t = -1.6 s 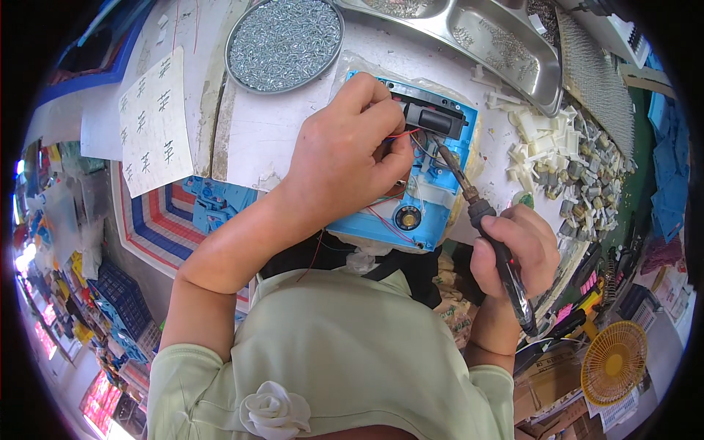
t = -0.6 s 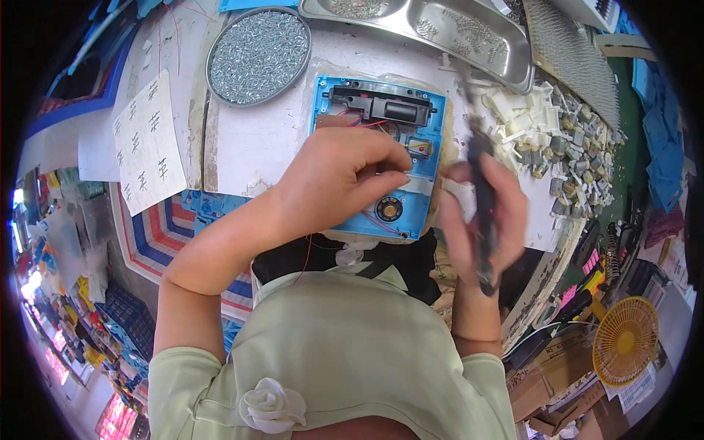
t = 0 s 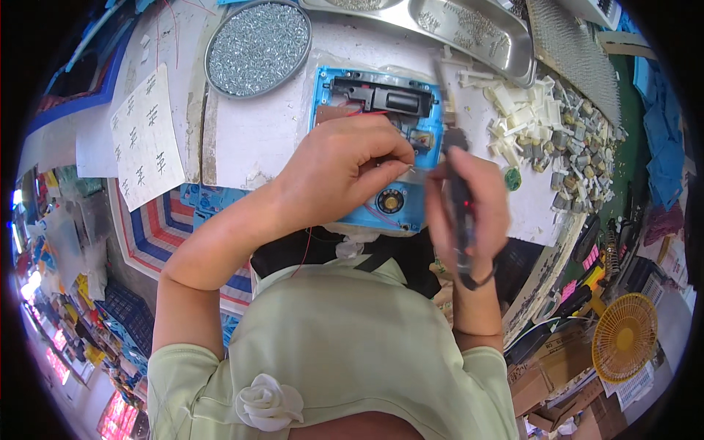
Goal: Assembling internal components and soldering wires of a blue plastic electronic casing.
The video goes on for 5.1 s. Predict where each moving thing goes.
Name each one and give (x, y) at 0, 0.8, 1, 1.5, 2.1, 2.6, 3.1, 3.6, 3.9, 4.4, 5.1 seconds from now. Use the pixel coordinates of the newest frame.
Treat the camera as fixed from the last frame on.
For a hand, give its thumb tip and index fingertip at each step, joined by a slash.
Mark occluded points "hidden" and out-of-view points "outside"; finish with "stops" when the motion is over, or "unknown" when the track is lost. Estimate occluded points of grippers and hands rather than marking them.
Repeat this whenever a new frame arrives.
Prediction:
black soldering iron: (456, 161) (416, 177) (409, 179) (496, 242) (455, 239) (461, 230) (496, 249) (484, 245) (478, 243) (460, 239) (456, 235)
left hand: (397, 166)/(399, 159) (369, 188)/(383, 174) (373, 188)/(379, 177) (373, 188)/(386, 179) (376, 188)/(387, 180) (375, 187)/(386, 179) (375, 189)/(386, 181) (375, 190)/(388, 183) (375, 190)/(384, 182) (376, 187)/(379, 180) (373, 189)/(377, 180)
right hand: (432, 178)/(450, 149) (395, 214)/(396, 183) (389, 211)/(388, 189) (493, 264)/(504, 243) (454, 252)/(455, 236) (463, 234)/(465, 216) (510, 266)/(510, 241) (494, 258)/(496, 236) (484, 254)/(488, 234) (460, 242)/(464, 225) (451, 241)/(454, 227)

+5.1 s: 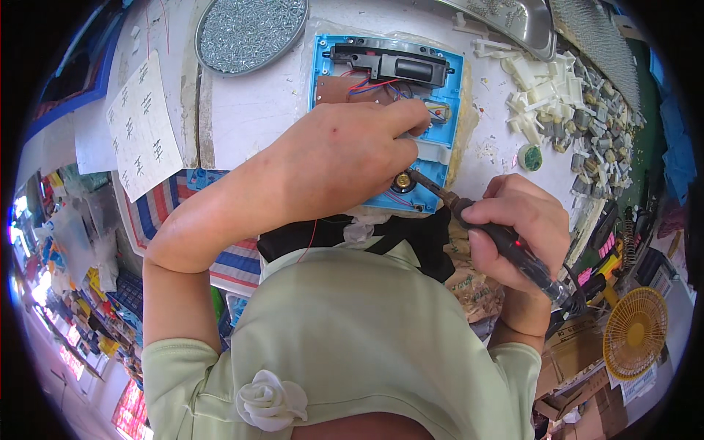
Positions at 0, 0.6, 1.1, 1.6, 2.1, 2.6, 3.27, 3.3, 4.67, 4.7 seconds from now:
black soldering iron: (476, 220) (498, 231) (490, 226) (488, 222) (484, 176) (435, 158) (510, 225) (505, 223) (486, 207) (486, 207)
right hand: (470, 226)/(475, 211) (496, 246)/(506, 225) (487, 239)/(497, 219) (484, 234)/(491, 213) (435, 208)/(473, 174) (406, 183)/(419, 156) (522, 244)/(523, 222) (514, 240)/(515, 218) (481, 213)/(481, 192) (481, 212)/(481, 191)

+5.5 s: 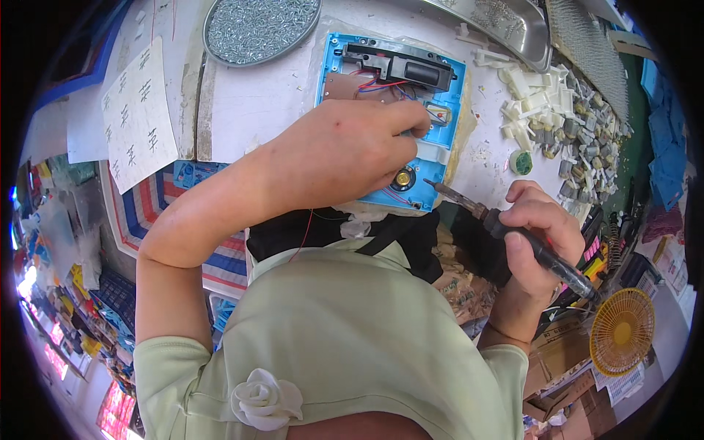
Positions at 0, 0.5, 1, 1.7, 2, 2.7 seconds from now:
black soldering iron: (502, 227) (526, 180) (487, 141) (469, 122) (437, 130) (423, 108)
left hand: (391, 162)/(395, 153) (389, 157)/(397, 150) (401, 136)/(404, 129) (408, 134)/(410, 121) (392, 121)/(393, 119) (367, 94)/(364, 93)
right hand: (502, 238)/(509, 212) (485, 227)/(521, 179) (428, 158)/(488, 118) (434, 139)/(467, 93) (418, 141)/(456, 96) (402, 120)/(417, 80)

